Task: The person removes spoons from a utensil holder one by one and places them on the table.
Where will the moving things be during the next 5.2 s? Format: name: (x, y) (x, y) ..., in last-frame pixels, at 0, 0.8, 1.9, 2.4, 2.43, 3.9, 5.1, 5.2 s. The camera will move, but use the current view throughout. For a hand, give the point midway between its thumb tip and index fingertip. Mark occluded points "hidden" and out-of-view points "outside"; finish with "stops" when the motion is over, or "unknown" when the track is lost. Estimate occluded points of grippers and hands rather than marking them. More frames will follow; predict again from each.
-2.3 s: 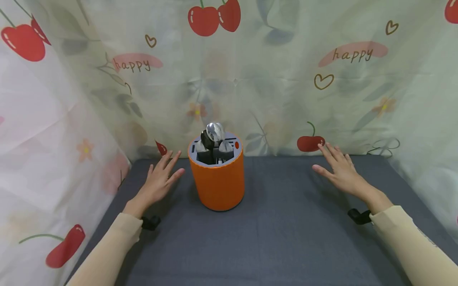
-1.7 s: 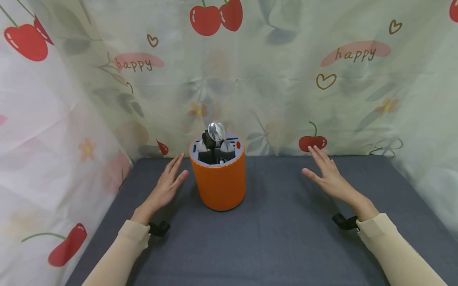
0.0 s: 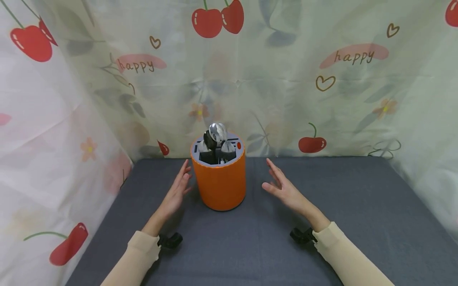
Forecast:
orange utensil holder: (220, 176) (220, 176) (220, 175) (220, 176) (220, 176) (225, 173) (240, 168) (241, 168)
black spoon: (209, 140) (209, 140) (209, 140) (209, 140) (209, 140) (216, 137) (232, 133) (233, 133)
left hand: (190, 165) (192, 171) (201, 176) (201, 176) (201, 176) (206, 173) (219, 170) (220, 170)
right hand: (264, 170) (246, 178) (239, 177) (239, 177) (239, 177) (245, 173) (259, 170) (260, 170)

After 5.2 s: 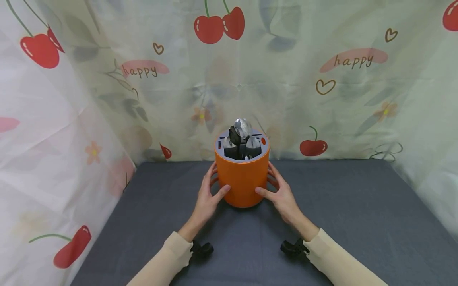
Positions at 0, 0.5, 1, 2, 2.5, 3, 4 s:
orange utensil holder: (243, 171) (244, 171) (249, 169) (268, 166) (280, 164) (294, 162) (310, 166)
silver spoon: hidden hidden hidden hidden (271, 144) (287, 143) (306, 148)
black spoon: (235, 136) (237, 135) (242, 133) (262, 130) (275, 129) (290, 127) (308, 133)
left hand: (222, 172) (225, 171) (230, 170) (247, 167) (259, 164) (273, 163) (288, 168)
right hand: (261, 173) (263, 172) (269, 171) (286, 167) (297, 166) (311, 165) (328, 170)

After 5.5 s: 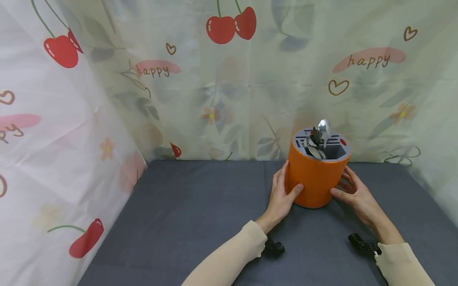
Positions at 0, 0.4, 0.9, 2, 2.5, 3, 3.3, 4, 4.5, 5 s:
left hand: (292, 170) (282, 167) (282, 168) (281, 162) (286, 154) (288, 147) (293, 142) (300, 140) (314, 144) (316, 145)
right hand: (333, 173) (340, 163) (345, 155) (332, 158) stops

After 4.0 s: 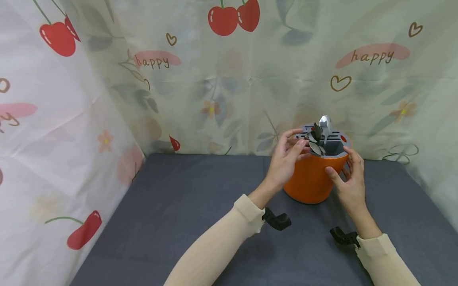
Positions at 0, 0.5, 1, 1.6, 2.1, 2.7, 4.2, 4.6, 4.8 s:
silver spoon: (315, 148) (316, 146) (321, 145) (310, 130) (299, 120) (279, 115) (268, 143) (268, 150) (268, 153)
left hand: (301, 136) (315, 141) (317, 142) (306, 126) (290, 112) (268, 107) (265, 131) (265, 137) (265, 139)

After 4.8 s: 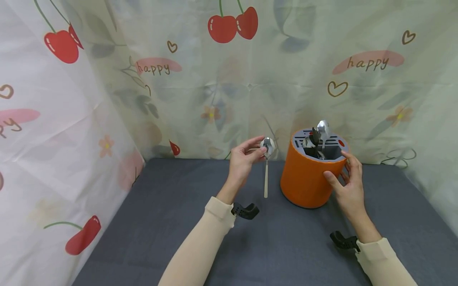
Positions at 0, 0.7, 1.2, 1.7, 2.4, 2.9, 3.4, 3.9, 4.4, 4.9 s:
silver spoon: (267, 156) (265, 170) (261, 184) (258, 194) (257, 201) stops
left hand: (264, 143) (262, 154) (259, 167) (254, 177) (254, 183) (254, 184) (252, 175) (254, 168) (261, 162) (269, 160)

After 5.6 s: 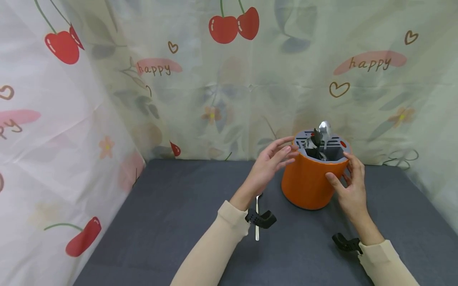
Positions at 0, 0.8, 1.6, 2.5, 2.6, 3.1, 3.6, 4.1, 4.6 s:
black spoon: (316, 137) (316, 137) (316, 137) (323, 139) (323, 139) (313, 139) (303, 137) (293, 131) (275, 124)
left hand: (290, 143) (304, 133) (320, 134) (321, 139) (319, 139) (311, 134) (300, 130) (287, 123) (265, 114)

